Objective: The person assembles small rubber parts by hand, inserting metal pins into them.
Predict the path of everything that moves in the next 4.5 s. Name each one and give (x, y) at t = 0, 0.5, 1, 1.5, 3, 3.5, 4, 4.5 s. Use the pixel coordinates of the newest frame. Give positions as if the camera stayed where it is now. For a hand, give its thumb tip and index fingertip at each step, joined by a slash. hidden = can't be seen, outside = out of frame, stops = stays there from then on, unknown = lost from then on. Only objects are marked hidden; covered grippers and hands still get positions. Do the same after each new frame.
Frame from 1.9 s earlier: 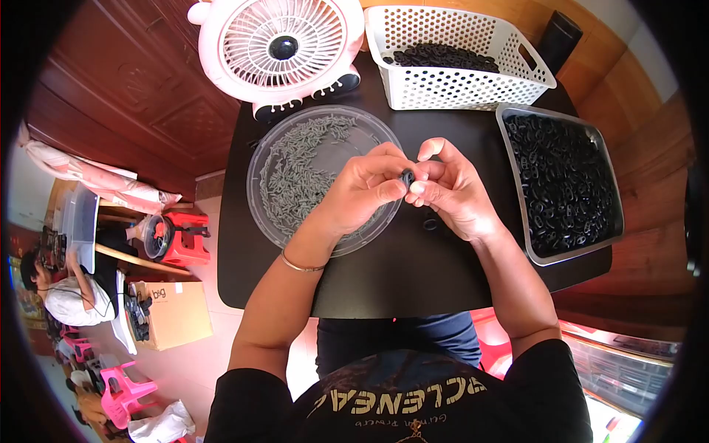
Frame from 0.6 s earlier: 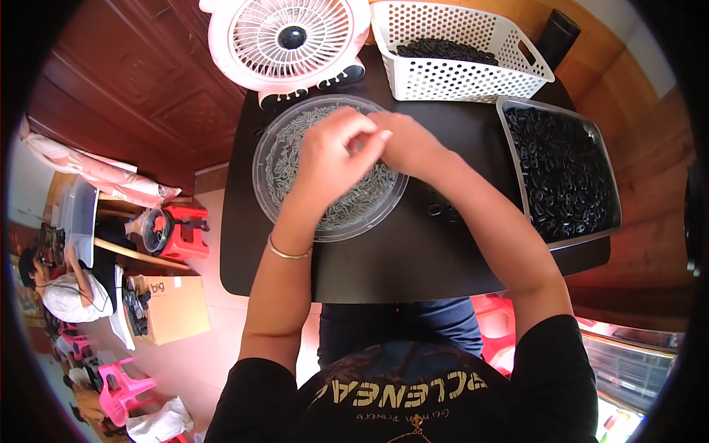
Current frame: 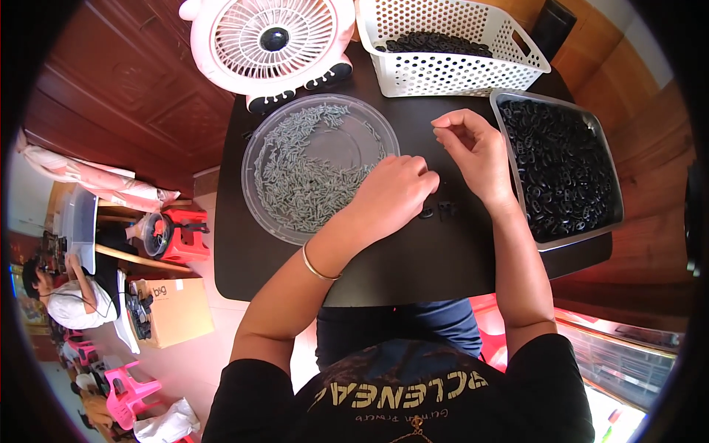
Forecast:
small black rubber insert: hidden (421, 164) (410, 149) (412, 146) (376, 118) (347, 123) (355, 109) (353, 112)
small gray metal pin: (432, 126) (426, 141) (416, 147) (415, 148) hidden hidden hidden hidden
small gray metal pin: hidden hidden hidden hidden hidden (267, 103) (358, 109) (360, 110)
left hand: (422, 194)/(431, 187) (422, 168)/(425, 160) (406, 148)/(409, 138) (405, 150)/(410, 142) (370, 120)/(371, 110) (339, 123)/(337, 111) (351, 108)/(357, 95) (348, 111)/(352, 99)
right hand: (445, 131)/(443, 122) (437, 139)/(434, 133) (427, 146)/(427, 128) (426, 147)/(425, 135) (349, 99)/(349, 93) (281, 95)/(276, 92) (373, 106)/(369, 95) (369, 114)/(369, 104)

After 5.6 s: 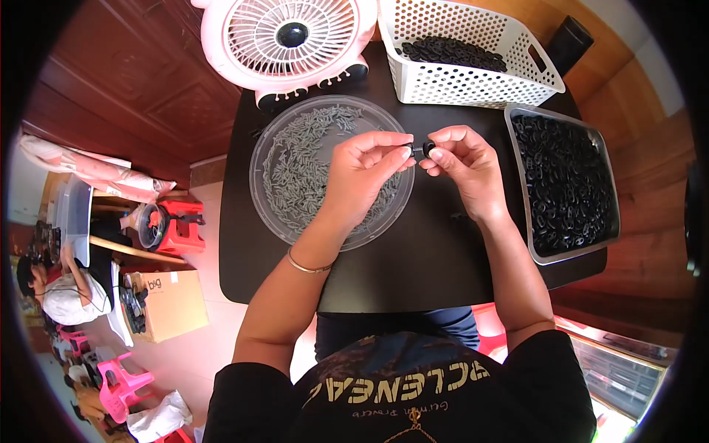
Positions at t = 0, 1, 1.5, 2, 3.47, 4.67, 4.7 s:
black oval rubber part: (429, 148) (424, 150) (423, 151) (417, 158) (454, 11) hidden hidden
left hand: (407, 150)/(412, 136) (412, 153)/(417, 140) (414, 155)/(419, 142) (411, 152)/(413, 145) (342, 139)/(342, 133) (346, 166)/(348, 158) (346, 166)/(348, 158)
right hand: (439, 150)/(432, 137) (433, 156)/(434, 141) (436, 155)/(436, 146) (429, 159)/(427, 151) (470, 27)/outside (374, 166)/(368, 161) (373, 167)/(368, 162)

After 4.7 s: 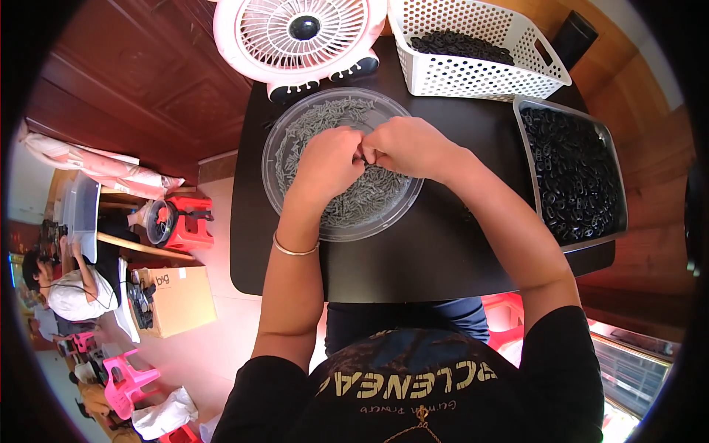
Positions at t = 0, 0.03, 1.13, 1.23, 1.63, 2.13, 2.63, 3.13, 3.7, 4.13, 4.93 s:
small black rubber insert: hidden hidden hidden (465, 201) (435, 144) (437, 146) (437, 145) (438, 145) (435, 144) (432, 137) (406, 128)
small gray metal pin: hidden hidden (465, 123) (465, 123) (450, 140) (443, 146) (444, 145) (441, 145) (439, 146) (436, 137) hidden
left hand: (359, 157)/(361, 149) (358, 157)/(360, 149) (452, 208)/(460, 200) (451, 204)/(459, 195) (430, 144)/(439, 131) (437, 148)/(441, 134) (436, 146)/(438, 135) (436, 148)/(436, 136) (431, 147)/(433, 136) (429, 139)/(433, 127) (403, 127)/(405, 118)
right hand: (386, 157)/(381, 152) (386, 158)/(380, 153) (471, 125)/(476, 123) (472, 124)/(476, 121) (463, 139)/(463, 131) (454, 146)/(452, 142) (454, 146)/(453, 141) (449, 145)/(449, 142) (450, 146)/(446, 138) (466, 158)/(466, 146) (569, 155)/(583, 131)

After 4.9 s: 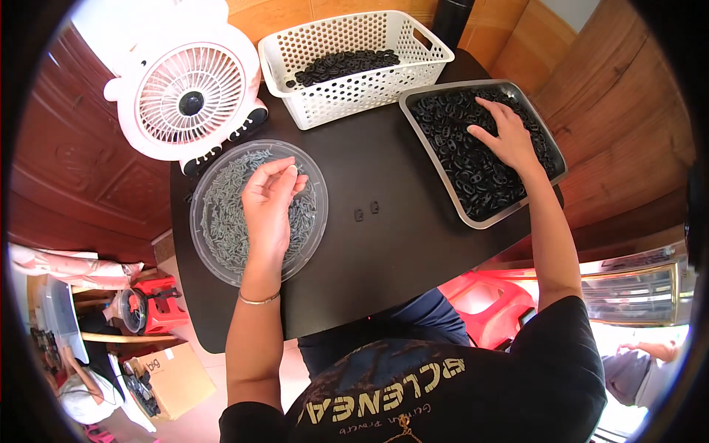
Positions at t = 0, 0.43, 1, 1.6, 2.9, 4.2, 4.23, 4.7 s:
handful of black rubber parts: (487, 120) (480, 115) (366, 163) (360, 190) (360, 190) (360, 190) (360, 190) hidden
handful of black rubber parts: hidden hidden hidden hidden hidden (441, 116) (441, 115) (363, 152)
right hand: (475, 127)/(485, 97) (472, 115)/(475, 111) (363, 163)/(366, 157) (458, 108)/(459, 97) (348, 172)/(353, 161) (438, 116)/(437, 112) (439, 114)/(438, 110) (361, 148)/(362, 143)

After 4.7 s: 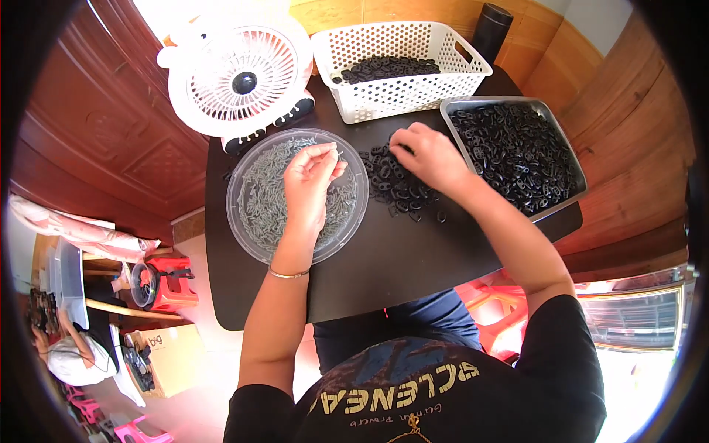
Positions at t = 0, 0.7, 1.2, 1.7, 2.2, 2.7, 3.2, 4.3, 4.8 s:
handful of black rubber parts: hidden (519, 120) (512, 124) (387, 152) (389, 157) hidden hidden hidden hidden
black oval rubber part: hidden hidden hidden hidden hidden hidden (368, 144) (376, 153) (377, 160)
left hand: (337, 151)/(337, 145) (334, 152)/(334, 146) (335, 151)/(336, 144) (335, 150)/(336, 144) (335, 151)/(337, 144) (333, 151)/(335, 145) (335, 152)/(337, 144) (360, 163)/(360, 154) (360, 162)/(360, 154)
right hand: (401, 147)/(403, 143) (515, 113)/(515, 113) (507, 117)/(510, 116) (386, 146)/(390, 142) (409, 134)/(405, 130) (368, 129)/(365, 130) (376, 143)/(372, 136) (389, 151)/(375, 139) (388, 158)/(381, 150)

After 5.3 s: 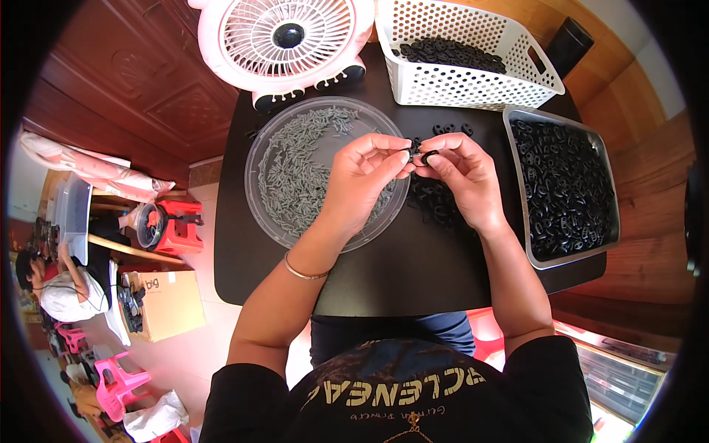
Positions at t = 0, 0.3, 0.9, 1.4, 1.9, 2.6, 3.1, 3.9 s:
right hand: (436, 157)/(429, 141) (438, 152)/(432, 132) (435, 155)/(437, 139) (430, 161)/(431, 147) (425, 163)/(420, 145) (417, 172)/(420, 146) (420, 166)/(422, 143) (429, 159)/(433, 156)

